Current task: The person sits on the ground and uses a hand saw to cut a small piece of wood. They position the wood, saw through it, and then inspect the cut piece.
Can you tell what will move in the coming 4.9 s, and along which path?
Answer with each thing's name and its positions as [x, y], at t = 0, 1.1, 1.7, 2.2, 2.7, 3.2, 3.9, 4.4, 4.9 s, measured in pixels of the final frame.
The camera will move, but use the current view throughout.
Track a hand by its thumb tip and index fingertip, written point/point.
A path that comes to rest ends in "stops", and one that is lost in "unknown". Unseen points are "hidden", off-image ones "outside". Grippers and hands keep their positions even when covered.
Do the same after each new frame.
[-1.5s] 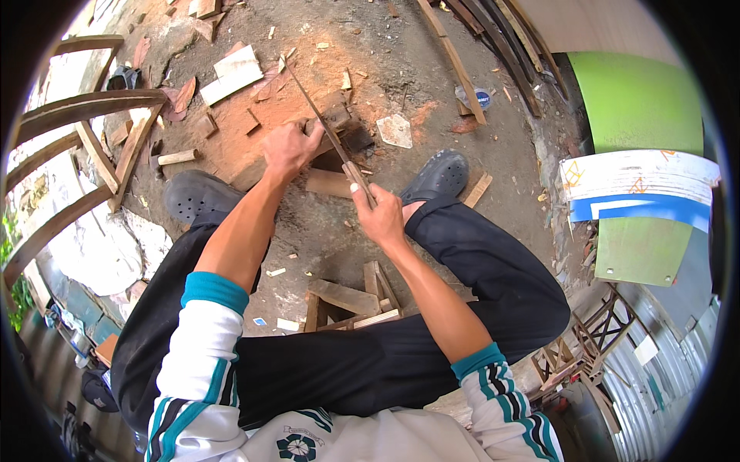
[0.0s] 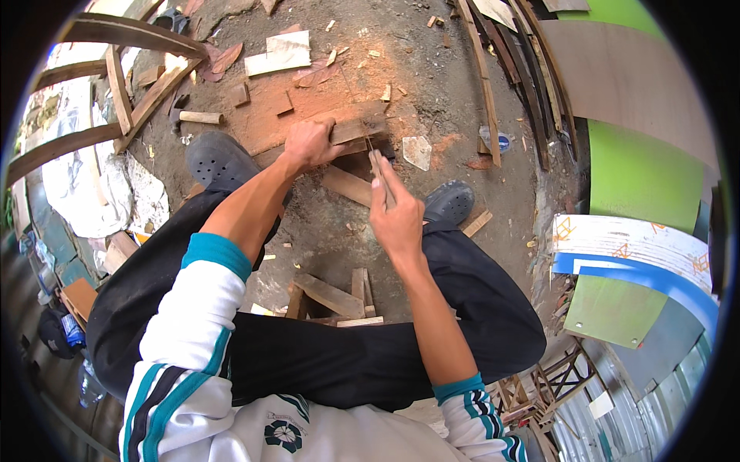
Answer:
hand saw with wooden handle: [372, 152] [374, 142] [392, 216] [380, 182] [371, 135] [371, 151] [376, 137] [367, 135] [371, 139]
brown wooden plank: [335, 134] [331, 131] [328, 134] [327, 133] [334, 131] [328, 131] [331, 122] [327, 127] [315, 131]
left hand: [342, 147]/[324, 134] [337, 146]/[321, 132] [335, 145]/[319, 132] [335, 147]/[320, 134] [339, 143]/[321, 130] [334, 144]/[318, 133] [337, 142]/[321, 128] [334, 142]/[315, 128] [311, 160]/[294, 119]
right hand: [382, 190]/[387, 165] [384, 201]/[391, 178] [401, 272]/[413, 242] [388, 226]/[397, 197] [377, 197]/[383, 170] [377, 214]/[386, 184] [382, 198]/[388, 172] [366, 190]/[372, 164] [374, 166]/[378, 144]

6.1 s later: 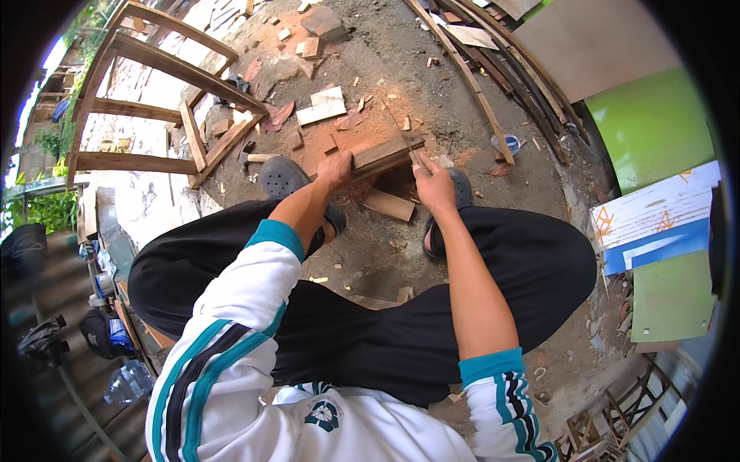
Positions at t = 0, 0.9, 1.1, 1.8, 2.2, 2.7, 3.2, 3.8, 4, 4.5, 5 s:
hand saw with wooden handle: [406, 141] [419, 131] [418, 137] [408, 142] [407, 142] [407, 138] [418, 158] [426, 172] [412, 146] [416, 153] [421, 172]
brown wooden plank: [361, 159] [363, 151] [365, 155] [378, 156] [380, 156] [356, 167] [359, 170] [350, 171] stops
left hand: [346, 170]/[346, 161] [344, 163]/[346, 154] [349, 170]/[348, 158] [373, 166]/[368, 154] [377, 170]/[374, 152] [400, 155]/[383, 147] [389, 135]/[384, 149] [389, 142]/[379, 153] [389, 142]/[378, 153] [391, 142]/[381, 153] [393, 143]/[385, 154]
right hand: [415, 165]/[420, 152] [428, 150]/[432, 141] [426, 160]/[431, 148] [415, 166]/[420, 153] [420, 169]/[426, 157] [424, 170]/[428, 155] [427, 192]/[432, 176] [434, 211]/[439, 191] [421, 184]/[424, 171] [423, 188]/[427, 170] [438, 223]/[444, 199]

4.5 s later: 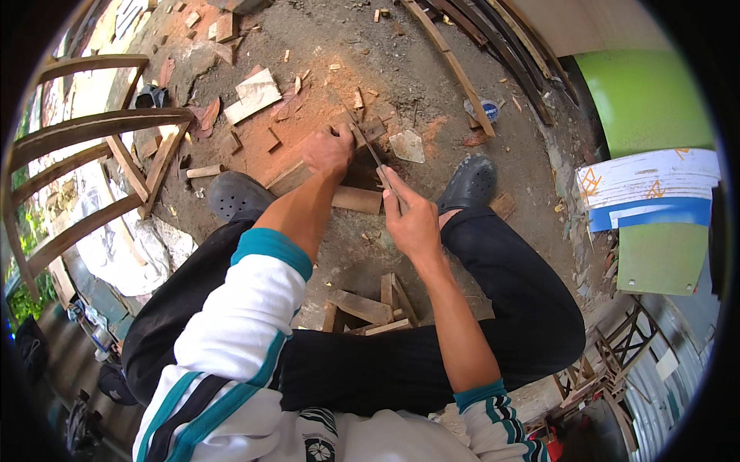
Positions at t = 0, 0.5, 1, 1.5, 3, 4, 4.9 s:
hand saw with wooden handle: [373, 155] [384, 185] [388, 199] [387, 202] [350, 131] [378, 172] [374, 169]
right hand: [389, 200]/[390, 174] [414, 251]/[417, 215] [403, 238]/[405, 209] [396, 242]/[399, 210] [373, 167]/[373, 143] [399, 220]/[402, 193] [393, 208]/[394, 181]

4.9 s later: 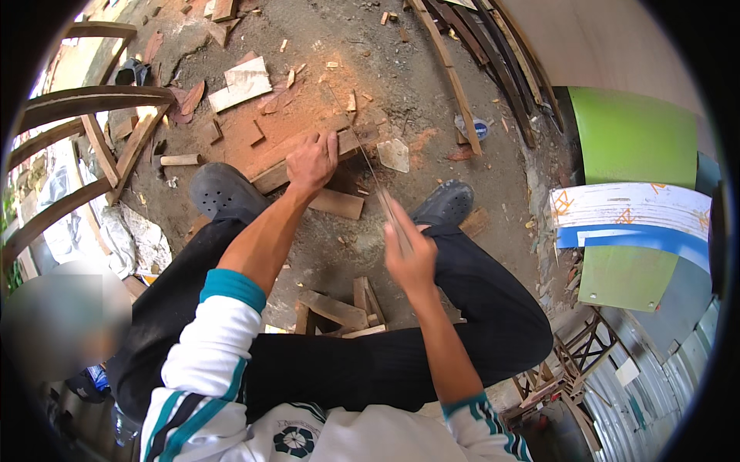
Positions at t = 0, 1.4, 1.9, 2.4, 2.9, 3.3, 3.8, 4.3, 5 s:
hand saw with wooden handle: [376, 181] [383, 179] [378, 178] [377, 154] [370, 144] [374, 166] [395, 205] [377, 160] [401, 215]
brown wooden plank: [284, 171] [282, 161] [273, 151] [275, 150] [267, 151] stops
left hand: [340, 137]/[331, 141] [325, 123]/[315, 134] [326, 114]/[312, 125] [320, 112]/[307, 125] [311, 115]/[298, 128] stops
right hand: [390, 223]/[395, 196] [400, 240]/[405, 212] [389, 231]/[396, 204] [385, 202]/[390, 176] [378, 196]/[380, 167] [388, 220]/[392, 188] [405, 254]/[409, 223] [392, 212]/[393, 181] [400, 254]/[409, 220]

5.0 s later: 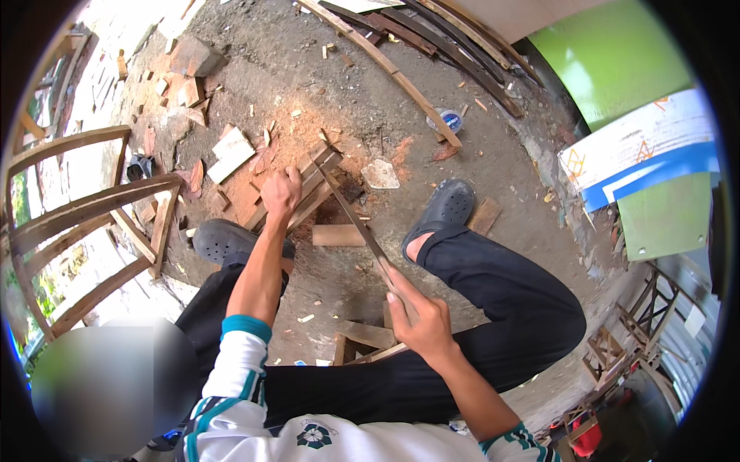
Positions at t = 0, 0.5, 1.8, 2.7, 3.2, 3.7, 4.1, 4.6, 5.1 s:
hand saw with wooden handle: [365, 234] [329, 169] [322, 177] [339, 206] [364, 240] [332, 173] [333, 175] [325, 171] [326, 176]
right hand: [375, 270]/[375, 237] [357, 222]/[353, 194] [340, 218]/[338, 190] [361, 254]/[358, 224] [371, 263]/[369, 232] [357, 229]/[352, 200] [352, 222]/[347, 200] [352, 214]/[351, 188] [346, 225]/[344, 196]

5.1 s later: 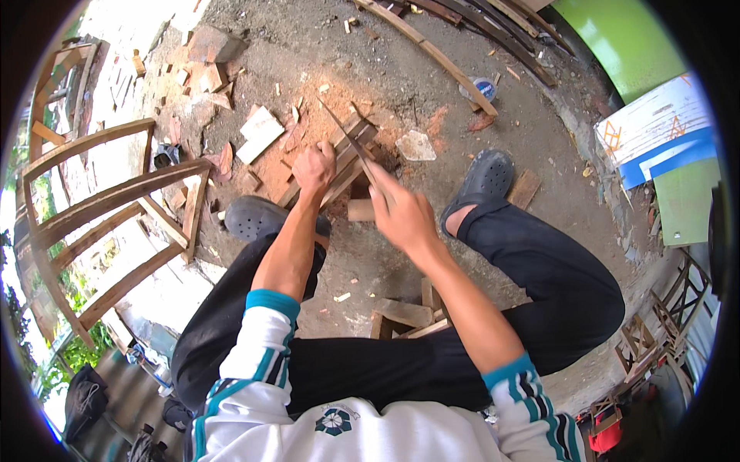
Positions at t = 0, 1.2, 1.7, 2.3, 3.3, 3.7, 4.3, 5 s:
hand saw with wooden handle: [356, 148] [356, 145] [382, 183] [377, 168] [368, 158] [367, 157] [405, 205] [373, 169]
right hand: [380, 198]/[377, 168] [377, 193]/[375, 167] [400, 229]/[396, 194] [397, 201]/[392, 171] [394, 212]/[389, 181] [393, 205]/[388, 176] [420, 240]/[416, 208] [398, 224]/[395, 191]

